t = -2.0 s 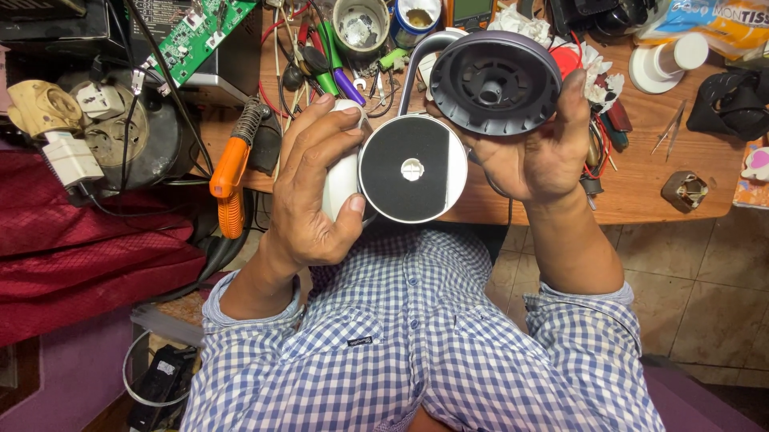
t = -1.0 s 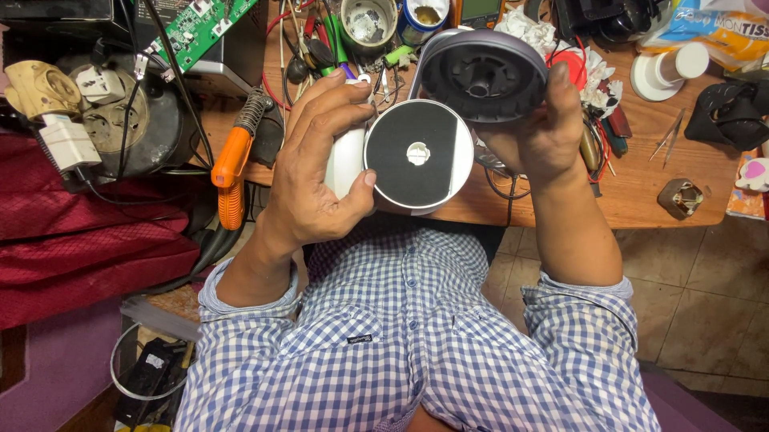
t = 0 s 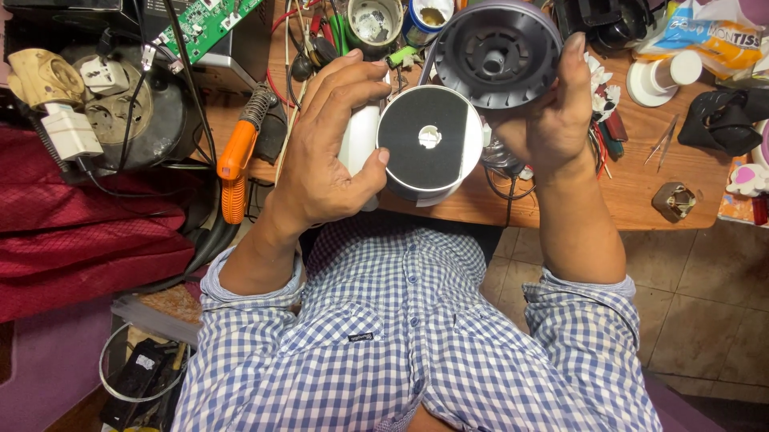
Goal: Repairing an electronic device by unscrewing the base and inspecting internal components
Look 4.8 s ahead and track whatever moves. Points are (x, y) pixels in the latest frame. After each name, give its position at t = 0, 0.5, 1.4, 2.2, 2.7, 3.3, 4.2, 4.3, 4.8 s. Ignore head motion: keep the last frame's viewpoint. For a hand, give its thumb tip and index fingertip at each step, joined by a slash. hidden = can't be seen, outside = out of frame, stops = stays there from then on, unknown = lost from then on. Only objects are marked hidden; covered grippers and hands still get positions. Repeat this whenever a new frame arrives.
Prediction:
white and gray appliance with loop handle: (413, 138) (412, 136) (418, 126) (410, 121) (396, 122) (410, 120) (392, 123) stops
round gray cover with white center: (496, 55) (492, 60) (512, 62) (492, 63) (451, 102) (498, 54) (443, 105) (439, 112) (439, 115)
left hand: (383, 154)/(388, 90) (381, 153)/(386, 89) (445, 219)/(422, 147) (449, 230)/(403, 138) (446, 226)/(401, 131) (440, 219)/(401, 124) (431, 213)/(380, 121) stops
right hand: (580, 36)/(491, 15) (571, 45)/(490, 24) (582, 81)/(536, 37) (556, 82)/(493, 33) (468, 158)/(459, 64) (574, 62)/(500, 21) (457, 162)/(445, 80) (451, 169)/(439, 89) (446, 171)/(436, 96)

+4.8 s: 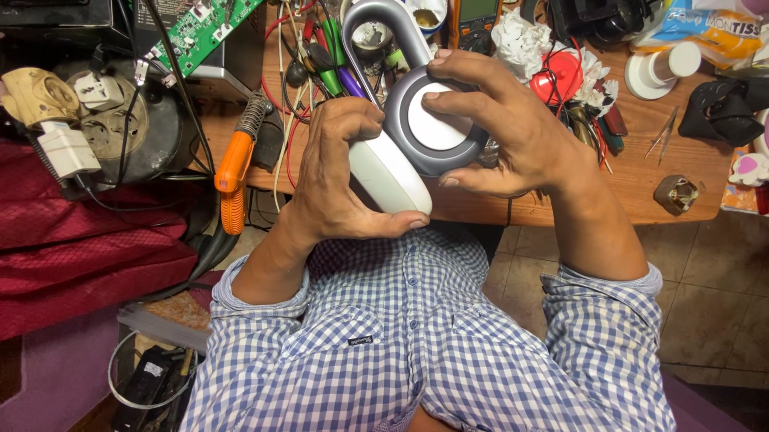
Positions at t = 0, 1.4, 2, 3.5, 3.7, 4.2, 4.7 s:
white and gray appliance with loop handle: (390, 128) (398, 131) (397, 140) (397, 135) (394, 137) (388, 144) (386, 146)
round gray cover with white center: (436, 120) (439, 128) (436, 141) (432, 133) (431, 135) (429, 142) (429, 145)
left hand: (426, 218)/(373, 131) (426, 226)/(393, 137) (389, 193)/(388, 145) (395, 187)/(388, 147) (395, 194)/(385, 151) (380, 199)/(376, 160) (379, 202)/(375, 162)
right hand: (445, 176)/(433, 102) (424, 184)/(406, 98) (419, 201)/(403, 112) (424, 135)/(420, 76) (414, 149)/(415, 82) (424, 208)/(442, 113) (425, 211)/(452, 125)

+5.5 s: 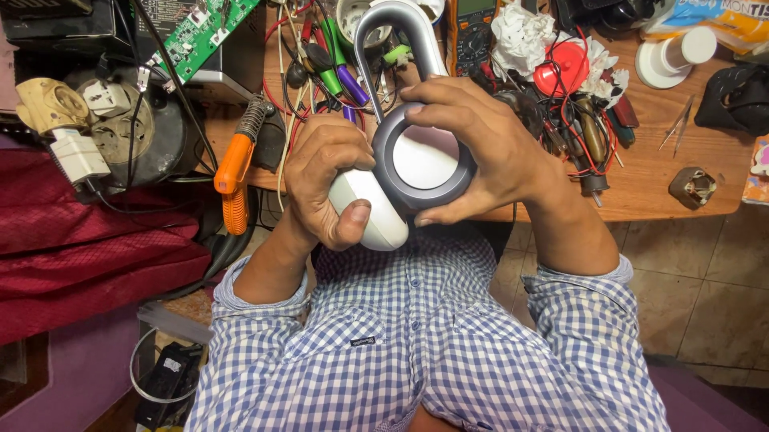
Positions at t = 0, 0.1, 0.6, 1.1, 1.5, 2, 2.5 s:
left hand: (365, 204)/(368, 164) (365, 206)/(367, 165) (365, 206)/(371, 168) (373, 208)/(376, 169) (362, 203)/(367, 162) (360, 204)/(366, 167) (350, 195)/(362, 158)
right hand: (416, 227)/(414, 115) (417, 226)/(425, 128) (416, 228)/(436, 133) (423, 230)/(442, 142) (407, 223)/(439, 141) (406, 225)/(438, 153) (420, 231)/(430, 94)

